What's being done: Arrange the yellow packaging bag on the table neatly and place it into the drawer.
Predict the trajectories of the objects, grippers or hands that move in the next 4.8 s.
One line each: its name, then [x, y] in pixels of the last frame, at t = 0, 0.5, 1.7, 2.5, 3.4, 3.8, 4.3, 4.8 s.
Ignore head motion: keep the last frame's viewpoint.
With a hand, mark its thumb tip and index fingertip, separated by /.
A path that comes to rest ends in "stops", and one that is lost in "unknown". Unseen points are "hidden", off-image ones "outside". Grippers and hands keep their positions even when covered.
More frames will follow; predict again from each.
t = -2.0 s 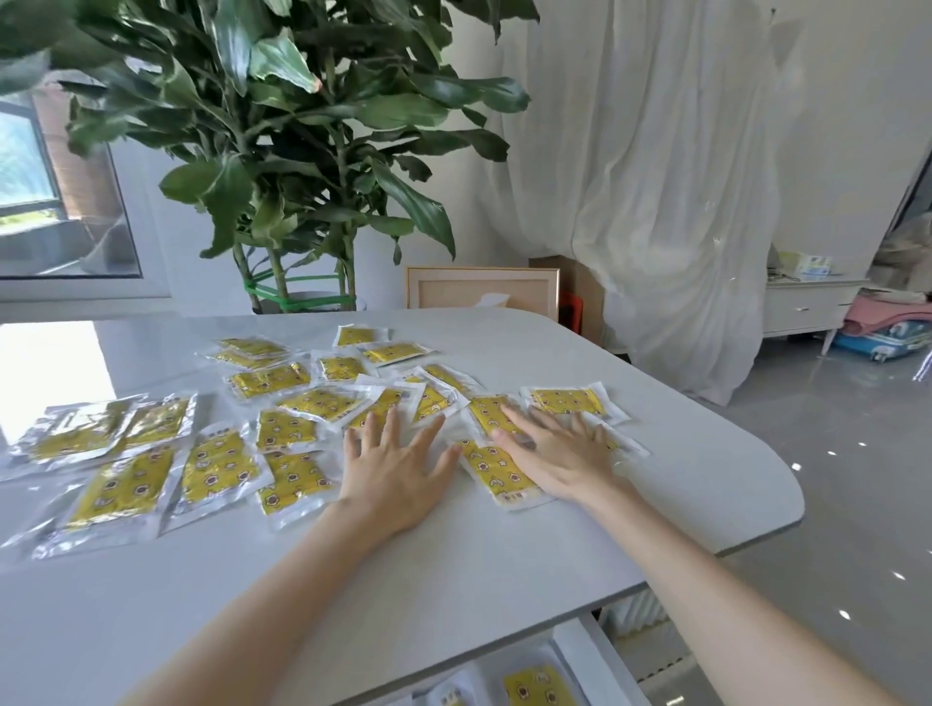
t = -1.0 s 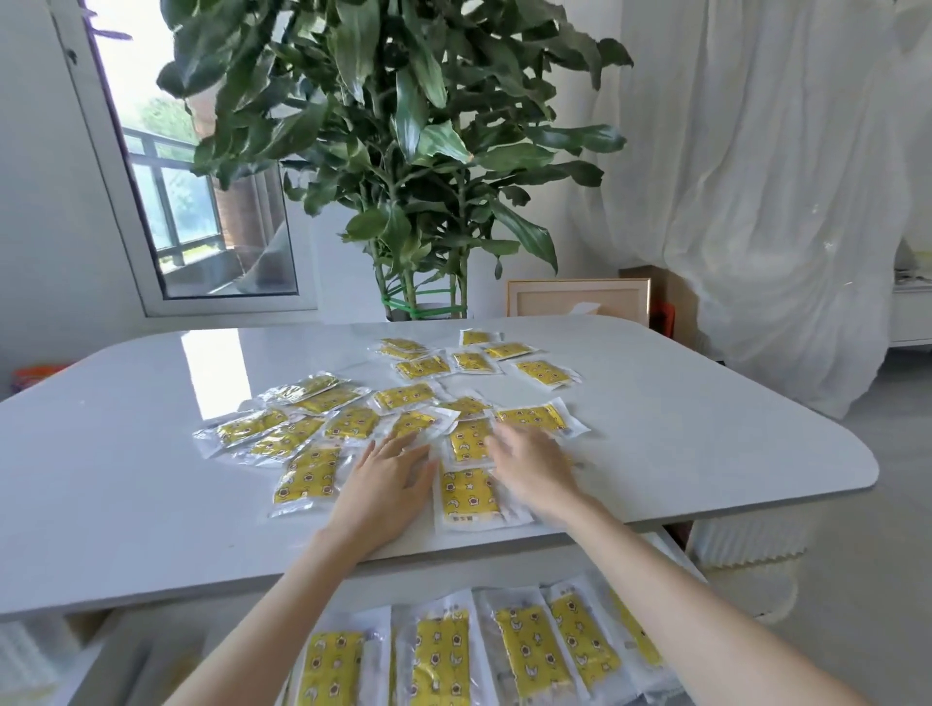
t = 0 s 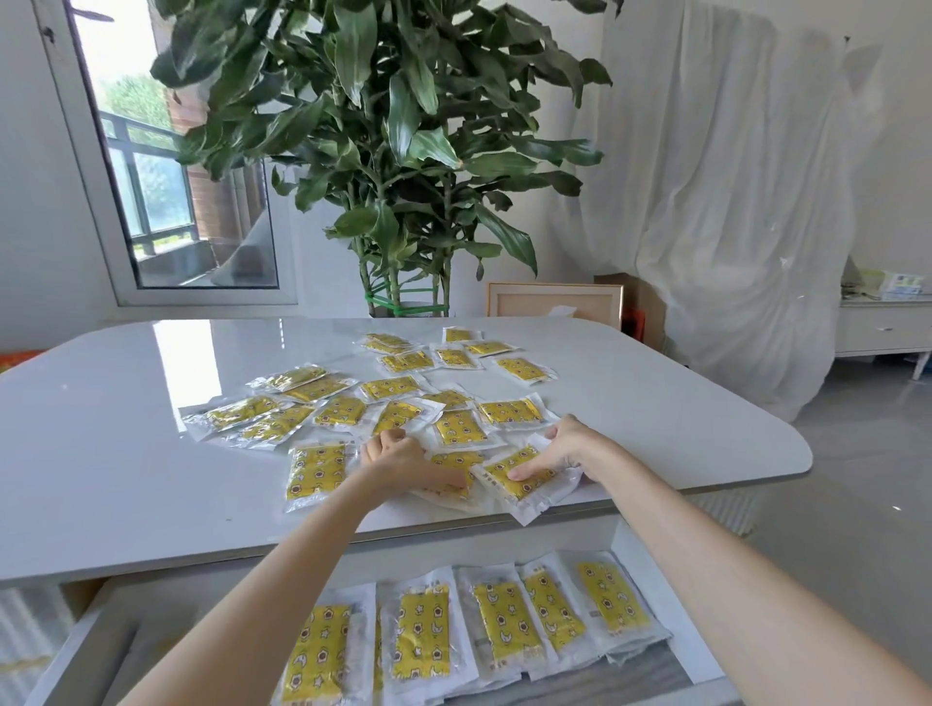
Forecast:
yellow packet in clear wrapper: [454, 472] [428, 458] [251, 421] [282, 455] [285, 573] [233, 657] [181, 660] [227, 679]
yellow packet in clear wrapper: [521, 475] [506, 460] [330, 463] [344, 461] [424, 598] [409, 637] [303, 641] [321, 635]
left hand: [470, 480]/[419, 466] [431, 459]/[408, 451] [255, 429]/[264, 429] [281, 461]/[283, 465] [271, 587]/[267, 515] [220, 669]/[237, 610] [131, 686]/[163, 654] outside/[251, 644]
right hand: [504, 471]/[556, 432] [507, 468]/[536, 433] [345, 454]/[369, 433] [339, 448]/[358, 445] [414, 570]/[425, 542] [415, 618]/[427, 596] [299, 618]/[335, 584] [331, 609]/[349, 583]

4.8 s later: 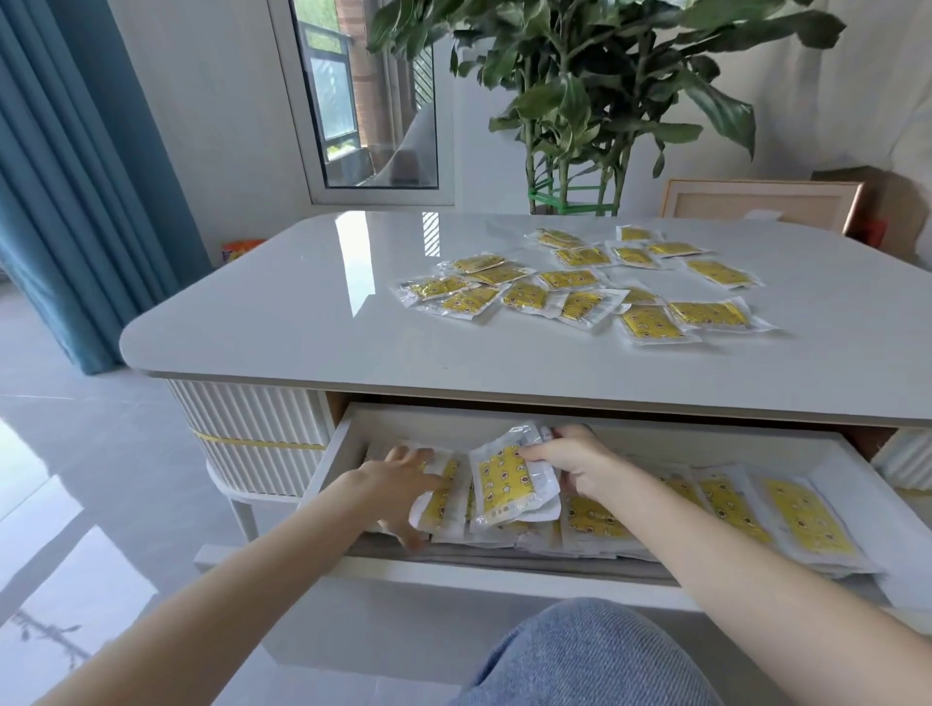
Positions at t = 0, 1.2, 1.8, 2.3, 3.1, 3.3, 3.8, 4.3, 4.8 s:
yellow packet in clear wrapper: [434, 492] [465, 489] [473, 494] [467, 498] [456, 494] stops
yellow packet in clear wrapper: [504, 480] [549, 492] [562, 500] [564, 507] [566, 499] stops
yellow packet in clear wrapper: [526, 297] [526, 297] [526, 297] [526, 297] [526, 297] [526, 297] [526, 297] [521, 293] [531, 318]
left hand: [422, 544]/[453, 472] [458, 481]/[443, 465] [496, 550]/[523, 468] [483, 555]/[514, 463] [538, 456]/[540, 421] [534, 370]/[535, 348] [482, 302]/[464, 270] [480, 300]/[467, 277] [480, 329]/[468, 299]
right hand: [516, 461]/[527, 446] [549, 462]/[556, 459] [574, 489]/[571, 449] [594, 563]/[537, 472] [609, 456]/[594, 443] [640, 378]/[626, 369] [545, 323]/[541, 291] [518, 307]/[520, 282] [532, 332]/[521, 314]

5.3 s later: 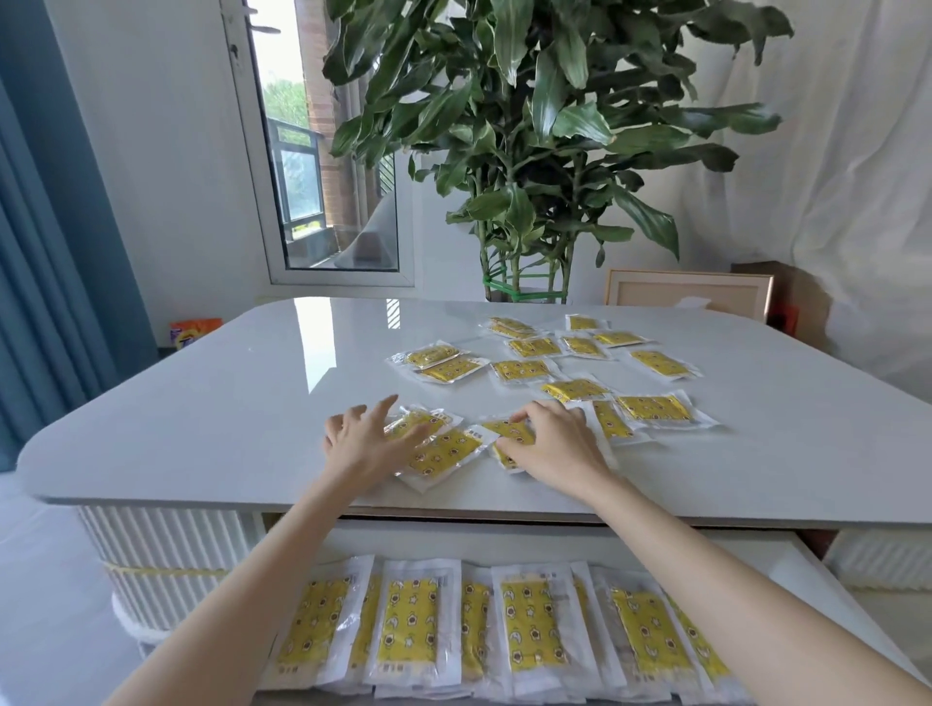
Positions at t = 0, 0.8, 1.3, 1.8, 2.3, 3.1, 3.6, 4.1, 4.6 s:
pair of yellow packets: [431, 441] [428, 447] [440, 441] [445, 454] [458, 457] [612, 567] [612, 631] [614, 617] [619, 614]
yellow packet in clear wrapper: [511, 441] [514, 425] [524, 428] [500, 453] [527, 452] [696, 587] [742, 621] [735, 602] [783, 624]
yellow packet in clear wrapper: [580, 434] hidden hidden hidden hidden [550, 446] stops
left hand: [429, 422]/[397, 393] [426, 439]/[379, 417] [445, 417]/[420, 433] [460, 427]/[434, 435] [474, 422]/[461, 437] [610, 526]/[613, 545] [598, 613]/[626, 602] [591, 604]/[614, 589] [596, 608]/[619, 585]
right hand: [499, 437]/[512, 420] [503, 428]/[535, 380] [519, 419]/[547, 414] [501, 441]/[532, 425] [529, 430]/[538, 430] [690, 556]/[690, 549] [729, 598]/[738, 588] [735, 579]/[750, 571] [815, 596]/[788, 572]

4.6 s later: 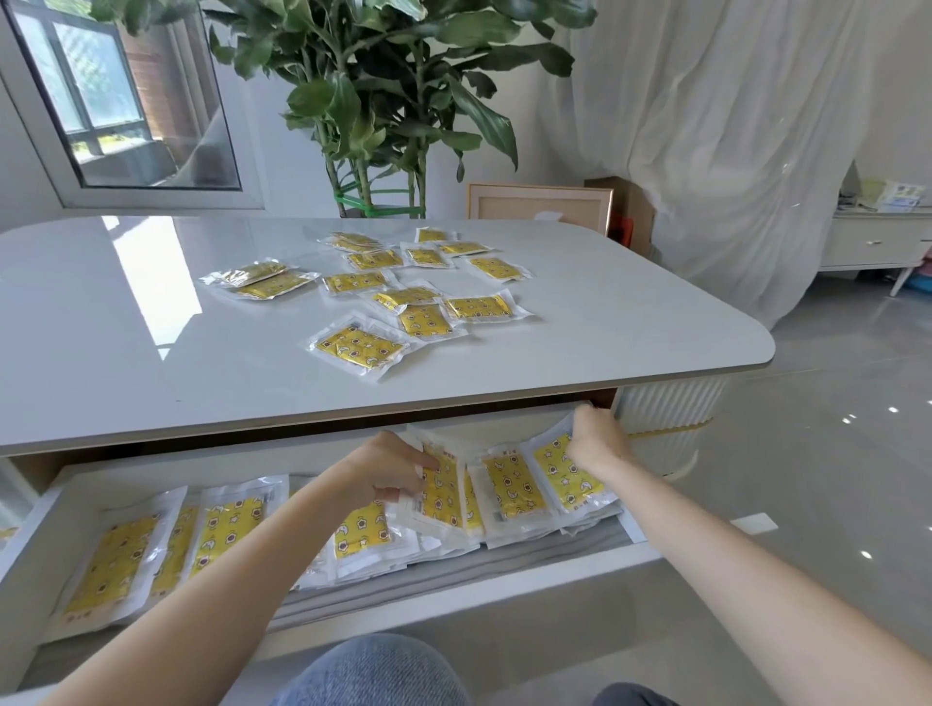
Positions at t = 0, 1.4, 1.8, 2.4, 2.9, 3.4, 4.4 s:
yellow packet in clear wrapper: [360, 346] [360, 346] [360, 346] [360, 346] [360, 346] [328, 326] [289, 375]
yellow packet in clear wrapper: [424, 320] [424, 320] [424, 320] [424, 320] [424, 320] [418, 320] [409, 376]
yellow packet in clear wrapper: [478, 307] [478, 307] [478, 307] [478, 307] [478, 307] [479, 303] [468, 328]
left hand: [414, 488]/[439, 466] [402, 552]/[428, 468] [411, 538]/[432, 467] [359, 411]/[372, 385] [394, 349]/[366, 312] [346, 321]/[358, 308] [337, 332]/[337, 307]
right hand: [593, 445]/[579, 431] [489, 525]/[456, 479] [494, 500]/[465, 469] [457, 385]/[441, 374] [440, 322]/[435, 305] [421, 311]/[426, 294] [396, 345]/[418, 337]

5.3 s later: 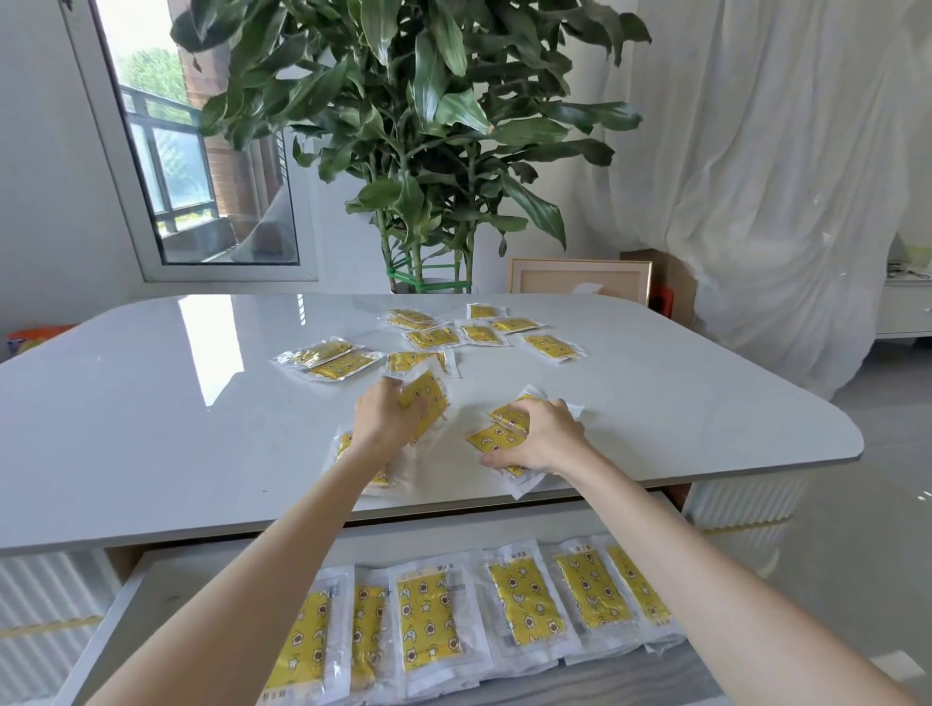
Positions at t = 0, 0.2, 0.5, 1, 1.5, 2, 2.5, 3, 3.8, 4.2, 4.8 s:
yellow packet in clear wrapper: [367, 463] [367, 463] [360, 466] [382, 465] [355, 473] [293, 620] [271, 612] [323, 593] [286, 604] [290, 615] [296, 614]
yellow packet in clear wrapper: [502, 444] [502, 435] [476, 431] [466, 439] [455, 469] [436, 592] [402, 590] [404, 607] stops
yellow packet in clear wrapper: [422, 402] [396, 399] [380, 448] [405, 468] [376, 483] [313, 606] [281, 604] [335, 587] [480, 583] [495, 594] [492, 590]
yellow packet in clear wrapper: [524, 416] [521, 407] [501, 401] [511, 404] stops
left hand: [422, 395]/[399, 386] [392, 381]/[377, 380] [376, 431]/[350, 449] [412, 452]/[379, 455] [383, 469]/[352, 485] [306, 612]/[285, 617] [270, 597]/[245, 600] [311, 601]/[310, 607] [255, 636]/[273, 581] outside/[327, 596] outside/[326, 591]
right hand: [478, 458]/[510, 406] [489, 456]/[512, 391] [479, 459]/[488, 391] [458, 472]/[492, 405] [456, 474]/[476, 452] [433, 615]/[437, 607] [402, 617]/[407, 599] [364, 585]/[364, 616] [506, 583]/[496, 567] [467, 638]/[453, 568] [471, 676]/[450, 564]

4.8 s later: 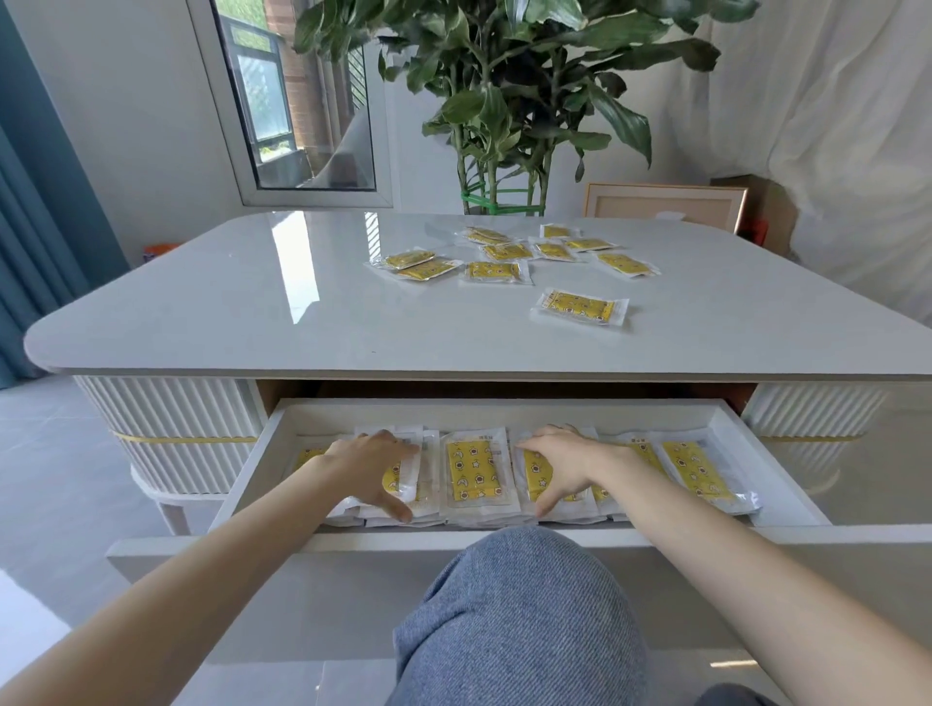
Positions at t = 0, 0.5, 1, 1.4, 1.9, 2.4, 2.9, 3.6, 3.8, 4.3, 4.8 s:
yellow packet in clear wrapper: [580, 306] [580, 306] [580, 306] [567, 288] [560, 286] [575, 306] [588, 320] [581, 303] [517, 307] [508, 320] [497, 320]
yellow packet in clear wrapper: [492, 271] [492, 271] [492, 271] [492, 271] [488, 269] [492, 298] [500, 319] [500, 319] [500, 319] [499, 325] [491, 326]
pair of yellow packets: [418, 265] [418, 265] [418, 265] [418, 265] [419, 267] [408, 290] [415, 304] [418, 303] [420, 303] [417, 314] [425, 314]
left hand: [410, 520]/[415, 442] [444, 395]/[450, 373] [432, 298]/[421, 268] [437, 267]/[425, 244] [436, 274]/[431, 260] [431, 299]/[417, 279] [446, 310]/[427, 292] [449, 305]/[429, 292] [438, 303]/[427, 291] [415, 287]/[373, 280] [431, 312]/[402, 283]
right hand: [531, 513]/[517, 437] [545, 374]/[533, 365] [524, 319]/[522, 298] [486, 289]/[489, 272] [480, 287]/[484, 277] [497, 320]/[498, 319] [554, 311]/[558, 291] [590, 319]/[590, 284] [532, 314]/[524, 299] [496, 322]/[538, 291] [482, 328]/[512, 278]

